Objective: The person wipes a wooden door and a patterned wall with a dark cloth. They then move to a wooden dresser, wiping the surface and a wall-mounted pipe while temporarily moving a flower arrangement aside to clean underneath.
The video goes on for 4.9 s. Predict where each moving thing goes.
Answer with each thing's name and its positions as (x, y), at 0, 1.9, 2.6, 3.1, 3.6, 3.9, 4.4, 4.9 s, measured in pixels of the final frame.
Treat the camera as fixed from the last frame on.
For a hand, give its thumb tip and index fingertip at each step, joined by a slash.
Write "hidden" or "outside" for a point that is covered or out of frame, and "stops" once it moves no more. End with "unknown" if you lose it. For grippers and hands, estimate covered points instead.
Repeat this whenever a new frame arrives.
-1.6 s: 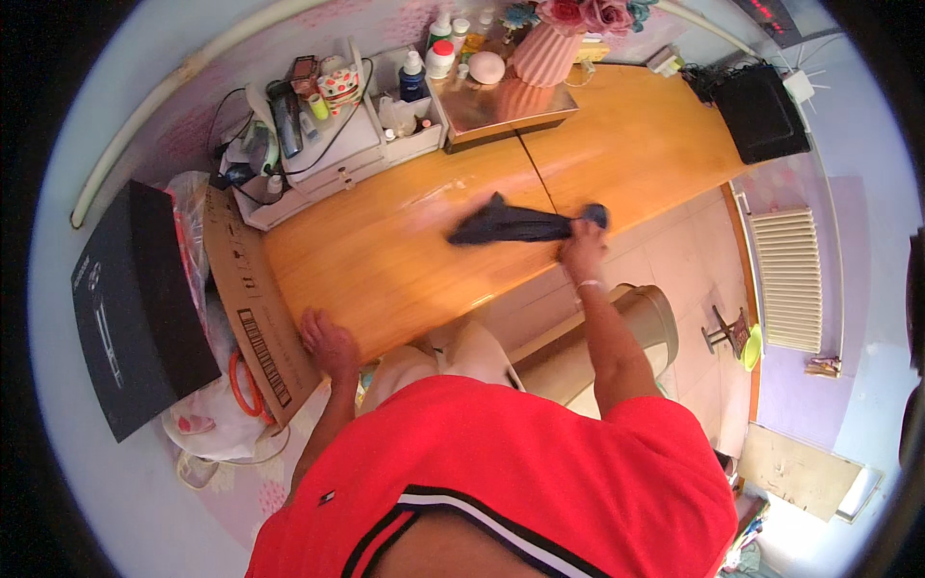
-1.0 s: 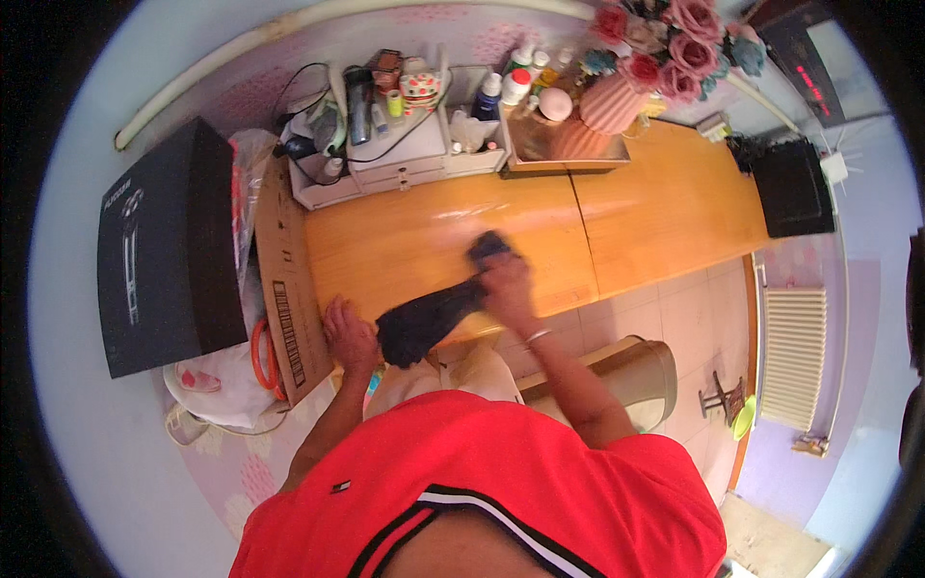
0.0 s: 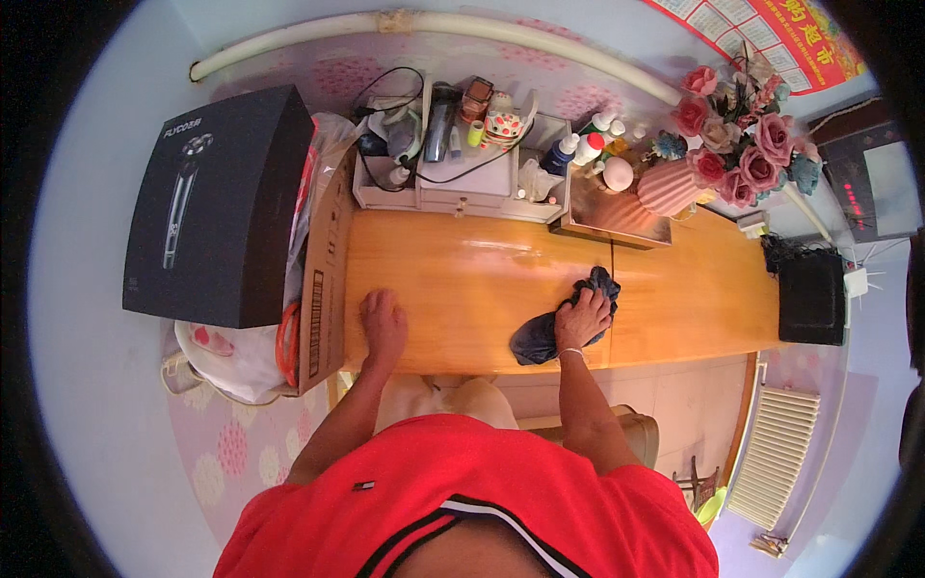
left hand: (395, 306)/(390, 290) (382, 231)/(373, 206) (563, 243)/(570, 217) (550, 227)/(545, 211) (543, 256)/(540, 228) (361, 227)/(366, 236) (352, 176)/(376, 190) (393, 252)/(382, 246)

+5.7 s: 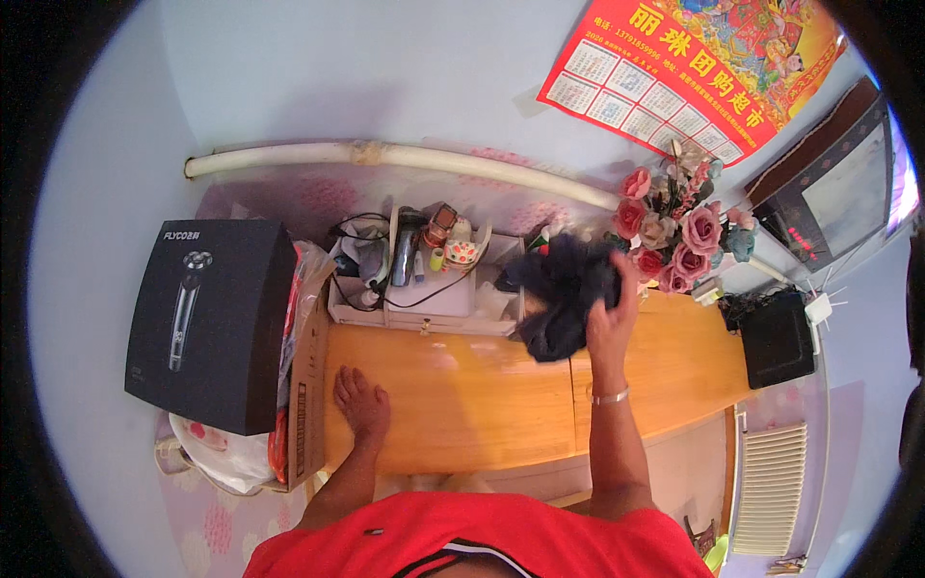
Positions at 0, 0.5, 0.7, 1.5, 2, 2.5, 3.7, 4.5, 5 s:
dark cloth: (561, 293) (488, 205) (398, 183) (253, 188) (230, 190) (406, 188) (340, 198) (359, 197) (441, 154)
right hand: (597, 297)/(611, 258) (495, 181)/(503, 158) (394, 151)/(395, 120) (241, 158)/(226, 152) (237, 165)/(222, 163) (467, 163)/(449, 140) (341, 163)/(318, 143) (397, 164)/(380, 151) (473, 88)/(464, 71)

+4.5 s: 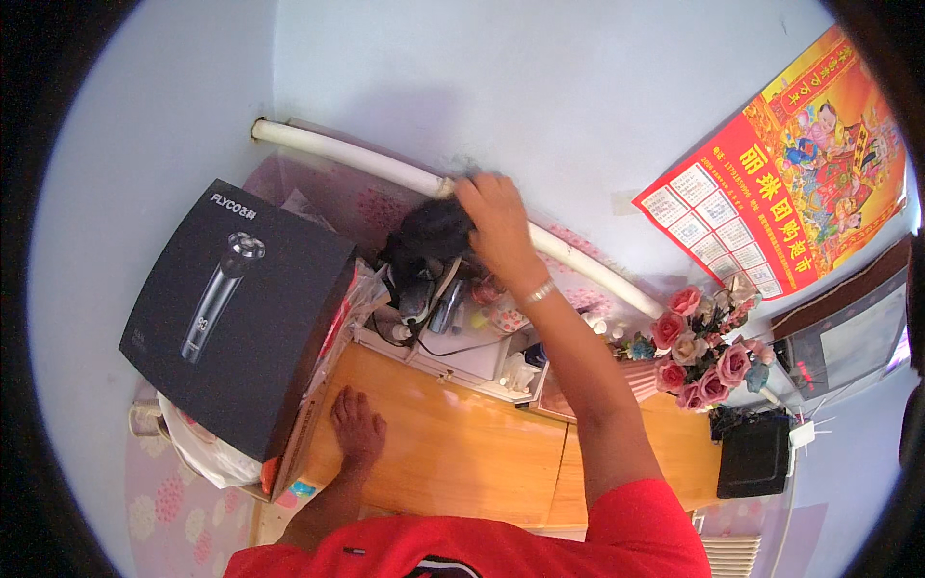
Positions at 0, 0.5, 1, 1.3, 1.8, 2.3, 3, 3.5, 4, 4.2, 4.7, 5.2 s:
dark cloth: (431, 234) (535, 228) (487, 429) (485, 436) (469, 205) (542, 237) (363, 197) (345, 133) (286, 169) (343, 177) (487, 249) (488, 253)
left hand: (378, 418)/(361, 395) (380, 416)/(364, 392) (485, 394)/(496, 383) (487, 420)/(496, 417) (380, 399)/(365, 376) (381, 400)/(364, 377) (386, 401)/(372, 382) (389, 406)/(375, 389) (390, 403)/(376, 389) (385, 401)/(371, 382) (375, 395)/(361, 378) (373, 395)/(359, 377)
right hand: (478, 214)/(467, 196) (589, 175)/(586, 154) (526, 407)/(519, 372) (499, 423)/(494, 411) (494, 210)/(485, 182) (479, 222)/(474, 191) (369, 169)/(351, 156) (290, 139)/(277, 130) (289, 137)/(285, 131) (349, 158)/(345, 150) (513, 239)/(505, 210) (514, 241)/(511, 214)

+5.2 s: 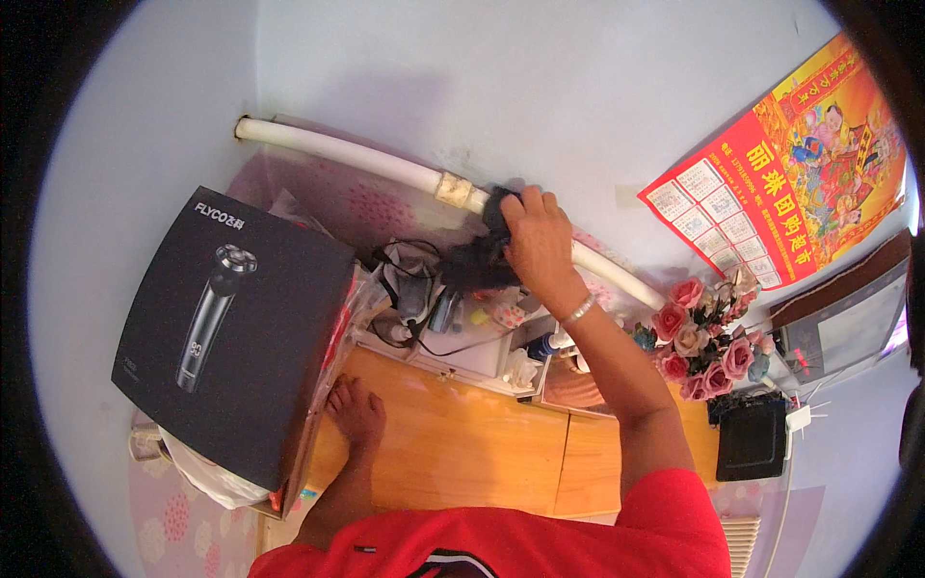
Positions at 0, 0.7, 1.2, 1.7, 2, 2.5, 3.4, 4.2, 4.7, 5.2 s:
dark cloth: (484, 249) (473, 244) (476, 234) (505, 250) (450, 172) (523, 250) (605, 332) (481, 447) (484, 447) (530, 417)
pink ribbed vase of artificial roses: (704, 340) (704, 340) (704, 340) (704, 340) (704, 340) (704, 340) (704, 340) (704, 340) (696, 345) (684, 342)
left hand: (370, 396)/(355, 379) (369, 395)/(354, 379) (371, 396)/(355, 379) (373, 395)/(357, 377) (372, 394)/(357, 378) (366, 394)/(351, 377) (358, 389)/(344, 371) (483, 438)/(478, 421) (488, 445)/(477, 428) (534, 418)/(522, 394)
right hand: (511, 235)/(507, 208) (487, 207)/(485, 183) (488, 195)/(485, 178) (542, 208)/(545, 192) (469, 164)/(469, 127) (552, 256)/(552, 228) (616, 345)/(630, 322) (579, 426)/(591, 409) (618, 360)/(646, 353) (622, 365)/(644, 355)

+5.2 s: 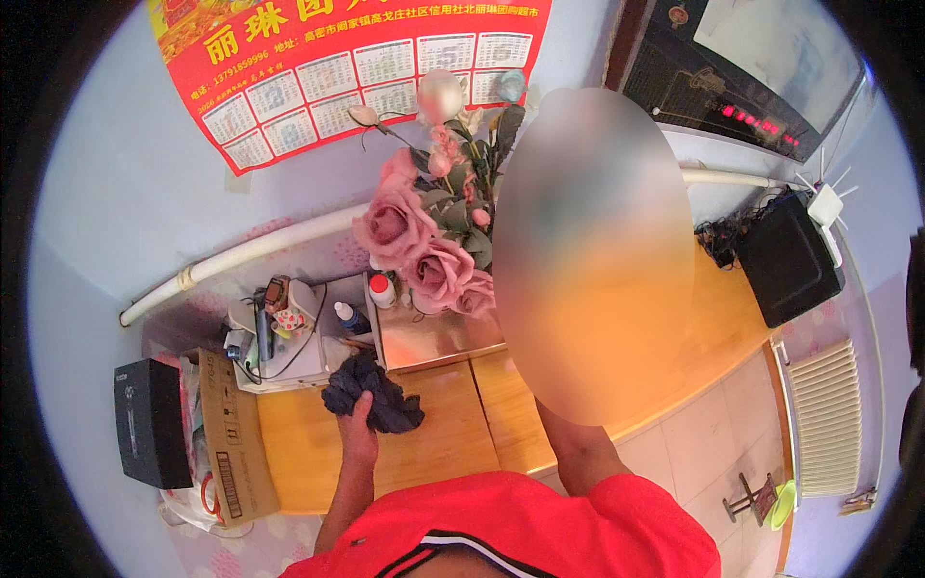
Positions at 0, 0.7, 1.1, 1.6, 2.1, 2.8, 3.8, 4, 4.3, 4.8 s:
dark cloth: (373, 393) (333, 226) (481, 194) (526, 209) (497, 215) (487, 214) (370, 236) (417, 225) (526, 204) (494, 214)
pink ribbed vase of artificial roses: (462, 224) (652, 275) (678, 288) (684, 297) (655, 298) (651, 286) stops
small glass diffuser bottle with teal and red flowers: (453, 256) (453, 256) (453, 256) (453, 256) (453, 256) (453, 256) (514, 271) (504, 282) (502, 299) (525, 291)
left hand: (366, 394)/(358, 374) (347, 230)/(325, 197) (467, 208)/(487, 163) (513, 199)/(546, 176) (479, 204)/(512, 179) (474, 207)/(508, 181) (348, 234)/(368, 198) (402, 222)/(424, 184) (520, 200)/(542, 171) (473, 211)/(501, 191)
right hand: (479, 281)/(494, 256) (611, 362)/(637, 348) (626, 383)/(649, 371) (625, 376)/(648, 363) (596, 343)/(616, 328) (606, 340)/(631, 331) (503, 273)/(504, 278) (497, 288)/(498, 289) (495, 298)/(493, 298) (517, 304)/(515, 314)

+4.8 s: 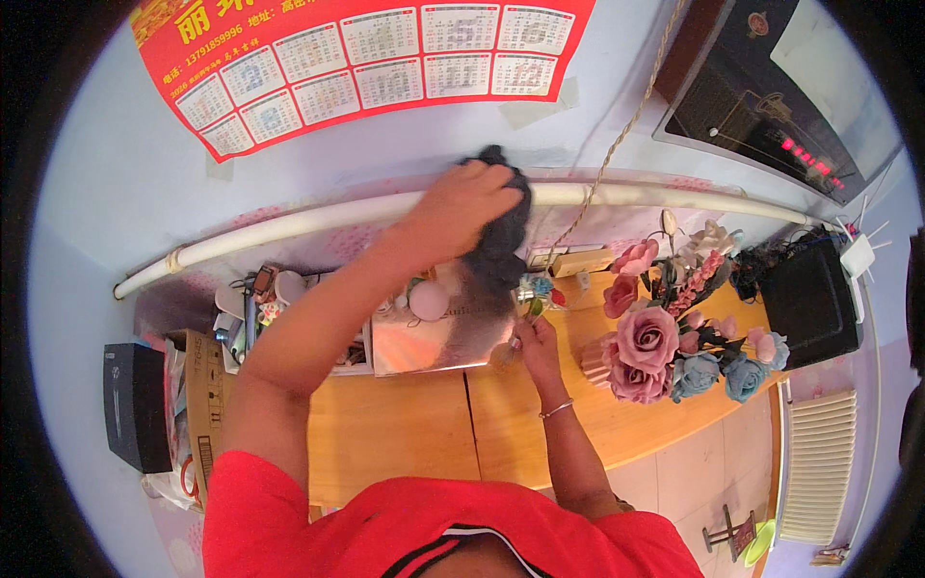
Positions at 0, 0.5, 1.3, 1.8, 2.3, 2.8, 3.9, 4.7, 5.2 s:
dark cloth: (500, 224) (344, 235) (356, 232) (395, 175) (503, 290) (533, 230) (397, 436) (386, 443) (383, 445)
pink ribbed vase of artificial roses: (672, 321) (672, 321) (672, 321) (672, 321) (672, 321) (672, 321) (660, 307) (660, 308) (637, 316)
small glass diffuser bottle with teal and red flowers: (526, 314) (519, 282) (447, 254) stops
left hand: (476, 218)/(511, 199) (315, 236)/(340, 195) (347, 231)/(358, 191) (380, 165)/(399, 118) (482, 329)/(491, 252) (418, 395)/(422, 370) (382, 421)/(399, 413) (361, 433)/(377, 426) (363, 431)/(378, 422)
right hand: (517, 319)/(514, 329) (508, 290)/(509, 291) (440, 268)/(451, 246) (480, 314)/(494, 290) (518, 281)/(500, 257) (519, 252)/(546, 222) (604, 367)/(636, 352) (597, 364)/(617, 350) (568, 381)/(584, 364)

